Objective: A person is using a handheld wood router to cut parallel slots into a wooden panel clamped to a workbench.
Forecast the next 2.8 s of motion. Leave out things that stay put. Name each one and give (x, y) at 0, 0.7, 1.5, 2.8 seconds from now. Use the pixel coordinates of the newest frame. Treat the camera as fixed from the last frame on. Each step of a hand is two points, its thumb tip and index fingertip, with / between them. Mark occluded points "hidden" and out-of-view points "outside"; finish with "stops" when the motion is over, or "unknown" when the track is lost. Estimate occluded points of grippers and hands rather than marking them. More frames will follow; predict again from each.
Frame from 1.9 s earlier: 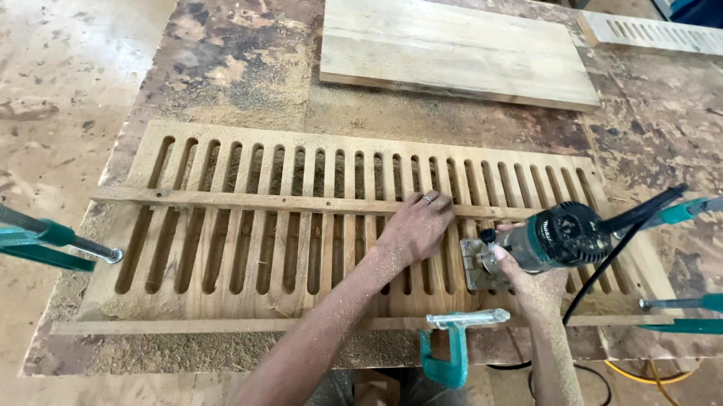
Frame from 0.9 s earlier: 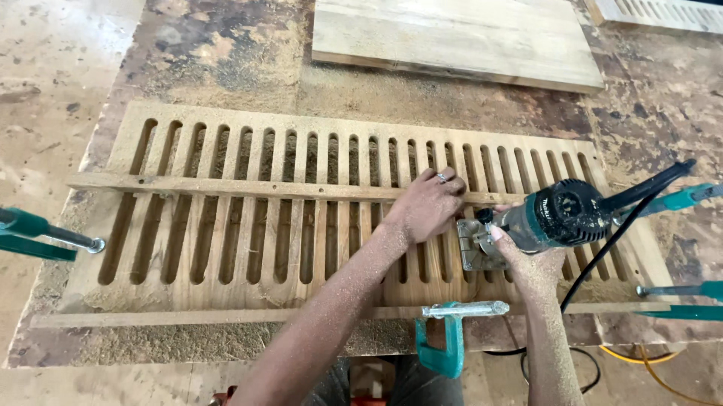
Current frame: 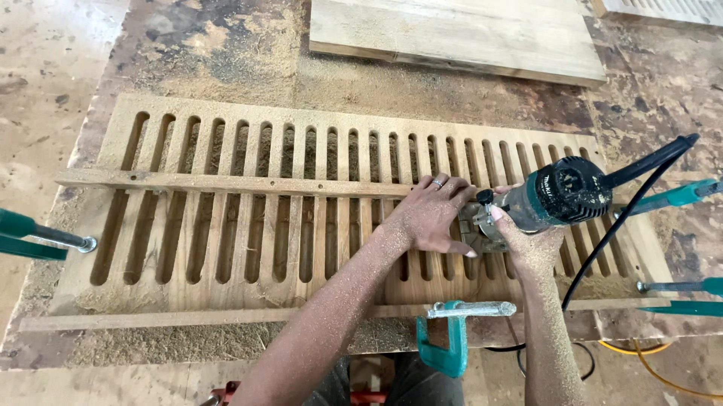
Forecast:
teal and black corded trim router: (542, 202) (545, 198) (541, 199) (552, 241)
left hand: (474, 254)/(475, 190) (471, 253)/(476, 190) (483, 258)/(480, 191) (430, 315)/(443, 284)
right hand: (488, 206)/(508, 189) (491, 205)/(509, 190) (493, 197)/(513, 183) (510, 238)/(527, 228)

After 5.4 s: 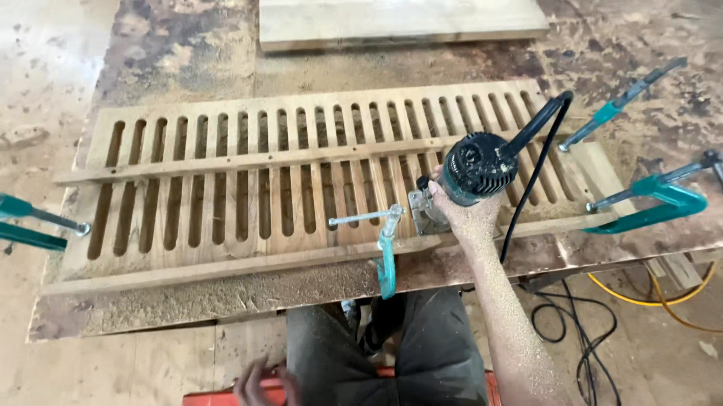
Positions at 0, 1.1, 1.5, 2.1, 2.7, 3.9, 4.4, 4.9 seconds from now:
teal and black corded trim router: (469, 178) (449, 137) (437, 117) (448, 110) (466, 113) (481, 148) (482, 150) (482, 138)
left hand: (280, 366)/(261, 359) (423, 217)/(412, 174) (426, 206)/(409, 175) (437, 191)/(424, 171) (455, 194)/(438, 171) (442, 219)/(435, 170) (439, 217)/(432, 168) (436, 210)/(425, 164)
right hand: (430, 182)/(445, 169) (411, 148)/(434, 129) (409, 125)/(430, 109) (417, 119)/(439, 109) (436, 120)/(458, 106) (435, 157)/(468, 138) (437, 159)/(477, 139) (439, 151)/(469, 126)

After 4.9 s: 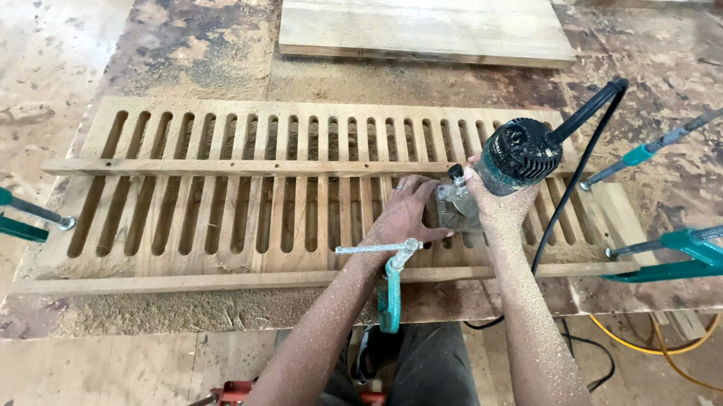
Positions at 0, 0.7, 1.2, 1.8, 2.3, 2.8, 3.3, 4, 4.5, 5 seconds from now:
teal and black corded trim router: (507, 165) (503, 158) (502, 158) (504, 155) (502, 160) (501, 159) (499, 163) (503, 178) (503, 182) (512, 190)
left hand: (447, 235)/(440, 184) (446, 227)/(438, 185) (445, 226)/(438, 185) (445, 224)/(441, 186) (450, 226)/(444, 184) (450, 213)/(446, 179) (451, 203)/(446, 178) (448, 203)/(446, 187) (450, 200)/(450, 192) (450, 207)/(452, 197)
right hand: (458, 173)/(494, 150) (456, 164)/(473, 154) (451, 163)/(480, 142) (448, 159)/(480, 145) (451, 164)/(497, 140) (457, 164)/(494, 145) (455, 172)/(504, 152) (462, 184)/(486, 166) (455, 183)/(504, 168) (457, 191)/(490, 176)

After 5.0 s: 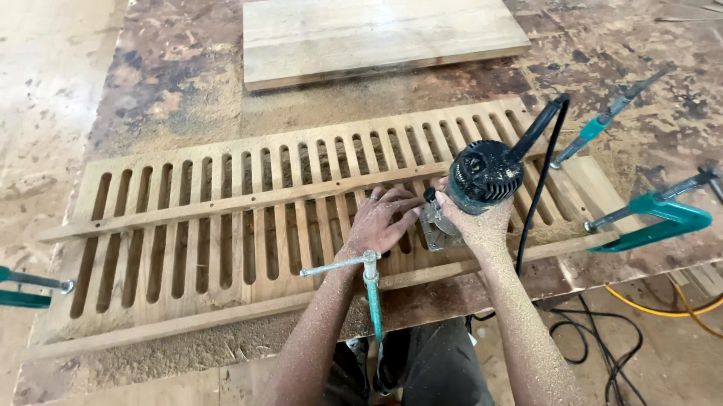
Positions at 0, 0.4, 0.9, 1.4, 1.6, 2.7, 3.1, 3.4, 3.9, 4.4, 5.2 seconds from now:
teal and black corded trim router: (474, 186) (469, 175) (473, 187) (481, 197) (480, 202) (480, 181) (477, 186) (482, 191) (488, 200) (486, 206) (487, 206)
left hand: (420, 212)/(423, 201) (419, 211)/(419, 195) (420, 215)/(423, 205) (422, 220)/(425, 212) (417, 223)/(422, 212) (492, 311)/(481, 268) (463, 303)/(412, 236) (468, 291)/(421, 211) (465, 288)/(427, 218) (474, 279)/(425, 217) (473, 280)/(428, 227)
right hand: (423, 196)/(452, 175) (430, 186)/(443, 172) (433, 196)/(448, 183) (428, 209)/(455, 189) (427, 211)/(453, 190) (432, 196)/(450, 179) (435, 201)/(452, 184) (438, 205)/(449, 191) (441, 213)/(453, 198) (445, 219)/(453, 205) (439, 238)/(447, 208)

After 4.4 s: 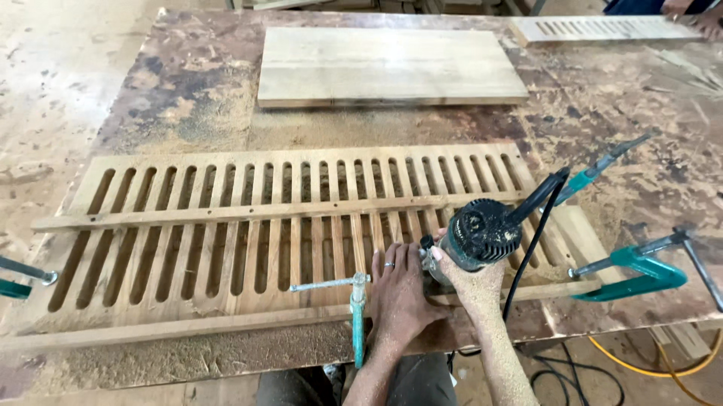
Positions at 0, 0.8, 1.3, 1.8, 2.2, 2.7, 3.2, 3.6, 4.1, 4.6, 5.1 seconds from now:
teal and black corded trim router: (473, 239) (474, 239) (475, 241) (475, 239) (473, 226) (467, 214) (461, 203) (459, 197) (457, 193) (450, 189) (456, 190)
left hand: (456, 311)/(414, 244) (455, 312)/(416, 254) (450, 315)/(416, 254) (449, 319)/(405, 251) (449, 316)/(408, 248) (453, 318)/(411, 254) (458, 321)/(418, 257) (452, 319)/(412, 254) (449, 314)/(417, 257) (431, 280)/(411, 247) (455, 317)/(410, 232)
right hand: (433, 248)/(442, 235) (426, 266)/(436, 237) (422, 268)/(436, 236) (420, 268)/(435, 232) (420, 257)/(437, 220) (414, 242)/(429, 211) (406, 220)/(425, 199) (411, 229)/(423, 201) (413, 222)/(427, 191) stops

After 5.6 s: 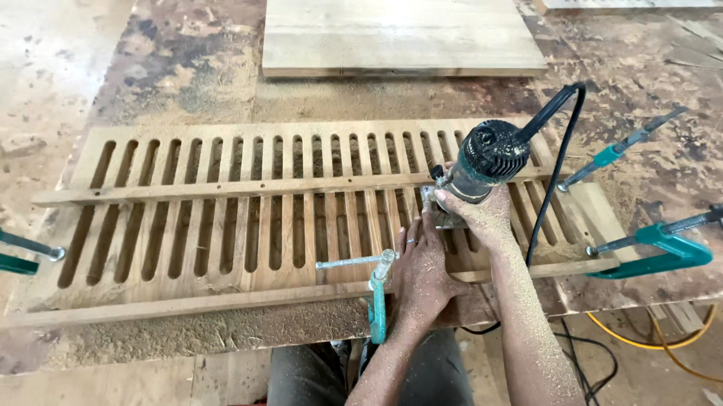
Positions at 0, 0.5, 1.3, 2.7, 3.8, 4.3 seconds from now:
teal and black corded trim router: (480, 165) (481, 167) (485, 181) (500, 217) (480, 174) (479, 167)
left hand: (474, 296)/(424, 213) (472, 293)/(435, 220) (457, 305)/(431, 239) (461, 294)/(428, 240) stops
right hand: (427, 191)/(449, 162) (441, 171)/(455, 163) (447, 184)/(458, 175) (458, 219)/(469, 206) (443, 173)/(458, 164) (442, 167)/(457, 159)

